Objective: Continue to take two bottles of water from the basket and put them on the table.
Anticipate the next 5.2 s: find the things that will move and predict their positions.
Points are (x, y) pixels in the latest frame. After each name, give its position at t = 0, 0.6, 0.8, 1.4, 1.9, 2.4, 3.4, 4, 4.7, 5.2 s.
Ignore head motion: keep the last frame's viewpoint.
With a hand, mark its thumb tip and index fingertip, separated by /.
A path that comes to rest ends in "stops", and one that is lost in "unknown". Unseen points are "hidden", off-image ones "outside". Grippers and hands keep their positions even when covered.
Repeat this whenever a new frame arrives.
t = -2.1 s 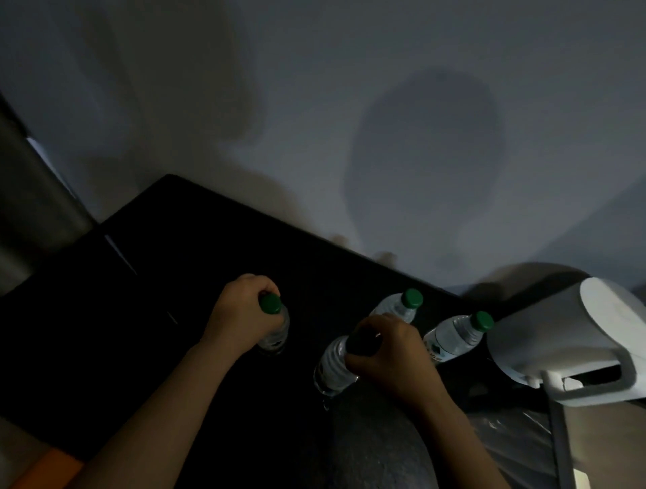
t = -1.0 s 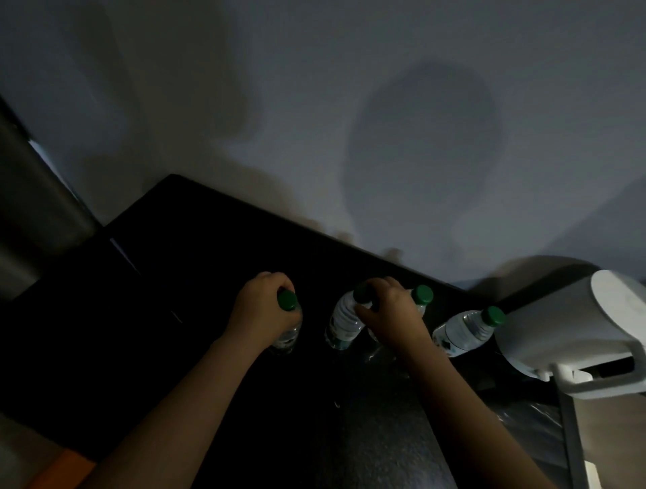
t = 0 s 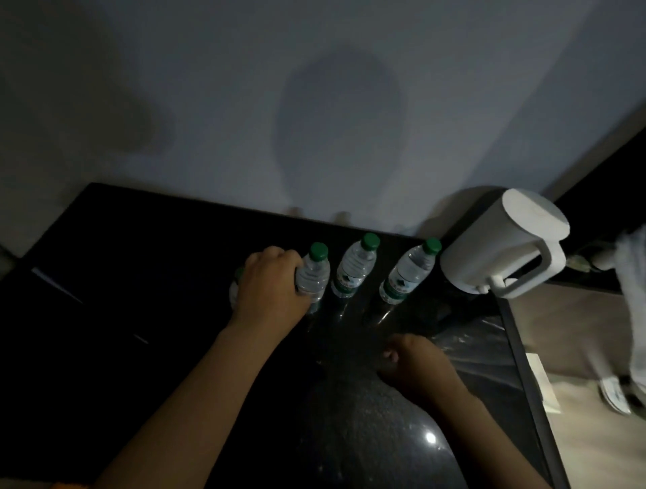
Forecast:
left hand: (309, 287)/(300, 263) (526, 425)/(522, 389) outside/(642, 481) outside outside outside outside outside outside outside
right hand: (379, 358)/(382, 352) (591, 488)/(590, 464) outside outside outside outside outside outside outside outside

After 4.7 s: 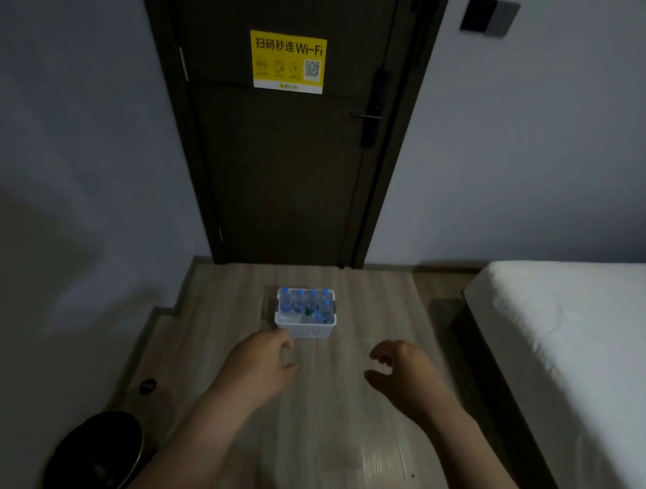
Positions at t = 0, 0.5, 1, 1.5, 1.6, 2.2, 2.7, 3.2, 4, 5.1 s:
green-capped water bottle: (308, 315) (308, 315) (308, 315) (308, 315) (308, 315) (308, 315) (309, 315) (303, 302) (298, 230) (256, 174)
blue-capped water bottle: hidden (325, 307) (325, 307) (325, 307) (325, 307) (325, 307) (325, 308) (326, 298) (329, 226) (285, 170)
left hand: (296, 361)/(294, 344) (305, 265)/(304, 259) (315, 241)/(313, 242) (310, 277)/(308, 276) (308, 285)/(306, 283) (310, 313)/(308, 306) (312, 314)/(310, 308) (307, 304)/(305, 298) (304, 230)/(299, 225) (257, 166)/(251, 159)
right hand: (362, 370)/(364, 350) (354, 276)/(355, 266) (355, 247)/(355, 243) (336, 275)/(337, 269) (332, 281)/(334, 276) (324, 304)/(326, 296) (324, 305)/(325, 299) (326, 296)/(328, 290) (330, 223)/(333, 215) (282, 159)/(277, 148)

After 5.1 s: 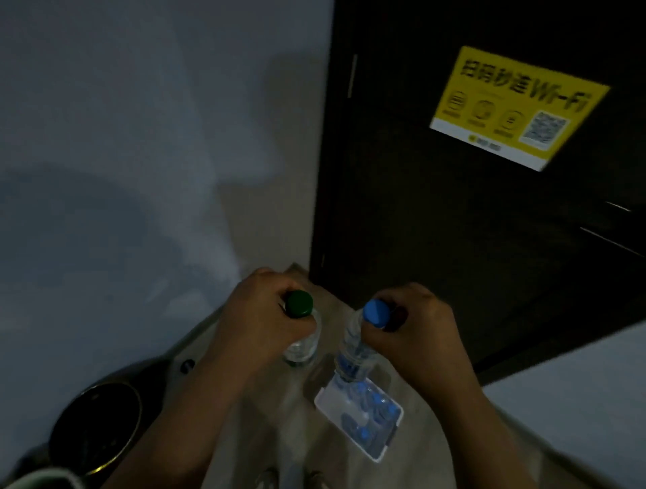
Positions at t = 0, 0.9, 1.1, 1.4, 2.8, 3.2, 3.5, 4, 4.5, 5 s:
blue-capped water bottle: (360, 343) outside outside hidden hidden hidden hidden hidden hidden hidden
left hand: (307, 321)/(306, 303) outside unknown
right hand: (361, 327)/(367, 300) outside outside unknown

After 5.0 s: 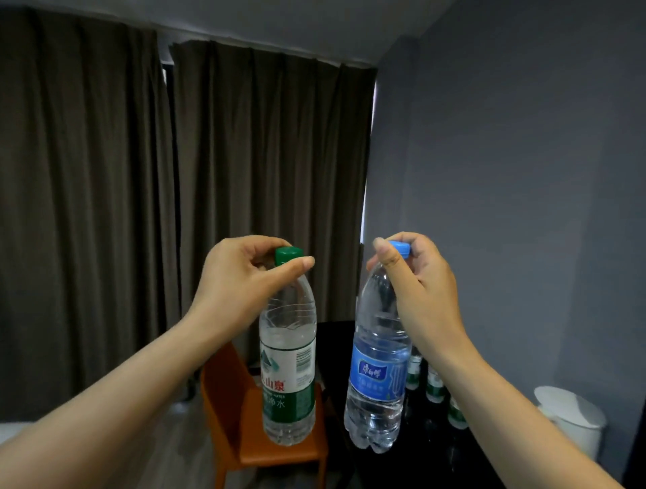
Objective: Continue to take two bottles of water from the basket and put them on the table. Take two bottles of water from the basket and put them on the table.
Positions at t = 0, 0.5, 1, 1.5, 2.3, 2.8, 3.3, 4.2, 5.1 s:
green-capped water bottle: (288, 348) (318, 281) (356, 277) (379, 287) (387, 336) (386, 342) (387, 343) hidden hidden
blue-capped water bottle: (381, 349) (367, 290) (387, 283) (401, 294) (403, 341) (403, 352) (403, 355) hidden hidden
left hand: (315, 262)/(305, 254) (334, 238)/(331, 237) (368, 248)/(366, 248) (390, 269)/(387, 269) (396, 333)/(394, 329) (393, 343)/(393, 338) (394, 343)/(395, 339) (445, 312)/(460, 303) (353, 349)/(385, 319)
right hand: (380, 238)/(381, 248) (371, 232)/(375, 237) (393, 243)/(397, 246) (405, 271)/(409, 271) (406, 333)/(413, 333) (405, 346)/(414, 346) (406, 353)/(418, 348) (452, 321)/(470, 313) (283, 332)/(275, 301)

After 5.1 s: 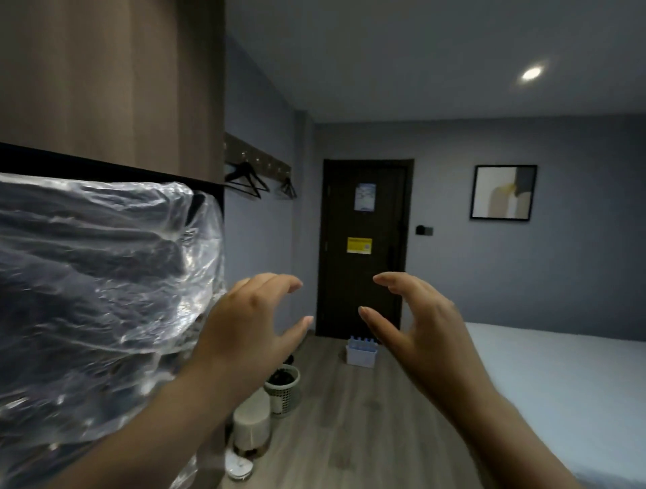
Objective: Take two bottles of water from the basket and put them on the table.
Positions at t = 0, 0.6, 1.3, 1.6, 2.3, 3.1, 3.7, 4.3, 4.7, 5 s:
left hand: (309, 323)/(299, 291) (350, 274)/(346, 257) (376, 257)/(373, 247) (374, 256)/(373, 247) (360, 248)/(359, 241) (364, 242)/(363, 236) (362, 246)/(362, 242) (367, 268)/(366, 266) (364, 292)/(362, 291) (361, 315)/(360, 313)
right hand: (358, 313)/(370, 273) (377, 268)/(384, 249) (397, 258)/(400, 247) (389, 257)/(392, 248) (372, 250)/(375, 244) (374, 246)/(377, 241) (372, 250)/(374, 247) (376, 271)/(377, 268) (373, 292)/(374, 291) (370, 314)/(371, 312)

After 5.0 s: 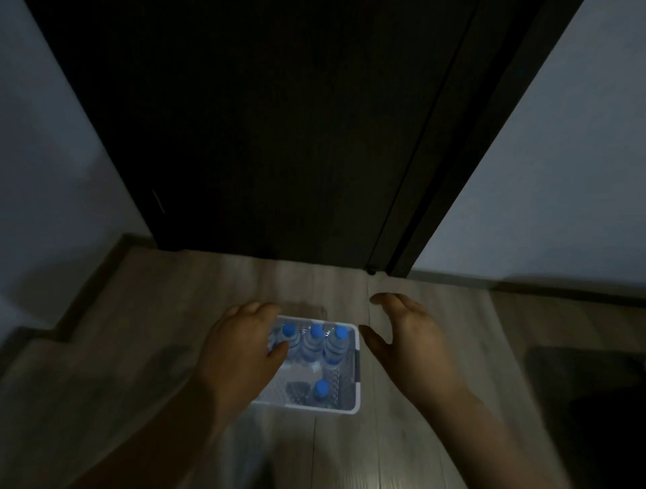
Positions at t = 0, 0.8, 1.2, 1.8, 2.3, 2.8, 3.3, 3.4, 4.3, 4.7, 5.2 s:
blue-capped water bottle: (289, 341) (289, 341) (289, 341) (291, 342) (291, 342) (289, 373) (288, 293) (290, 247) hidden hidden hidden
blue-capped water bottle: (337, 345) (337, 345) (337, 345) (335, 346) (341, 341) (347, 368) (385, 294) (407, 250) hidden hidden hidden
left hand: (292, 336)/(285, 305) (300, 336)/(294, 316) (299, 333)/(289, 310) (298, 332)/(295, 329) (295, 329)/(292, 324) (292, 347)/(298, 330) (304, 227)/(310, 228) (311, 158)/(317, 165) unknown
right hand: (359, 328)/(366, 296) (332, 341)/(340, 321) (327, 333)/(341, 312) (332, 334)/(334, 331) (337, 329)/(340, 325) (359, 346)/(361, 338) (410, 235)/(404, 231) (446, 163)/(434, 167) unknown

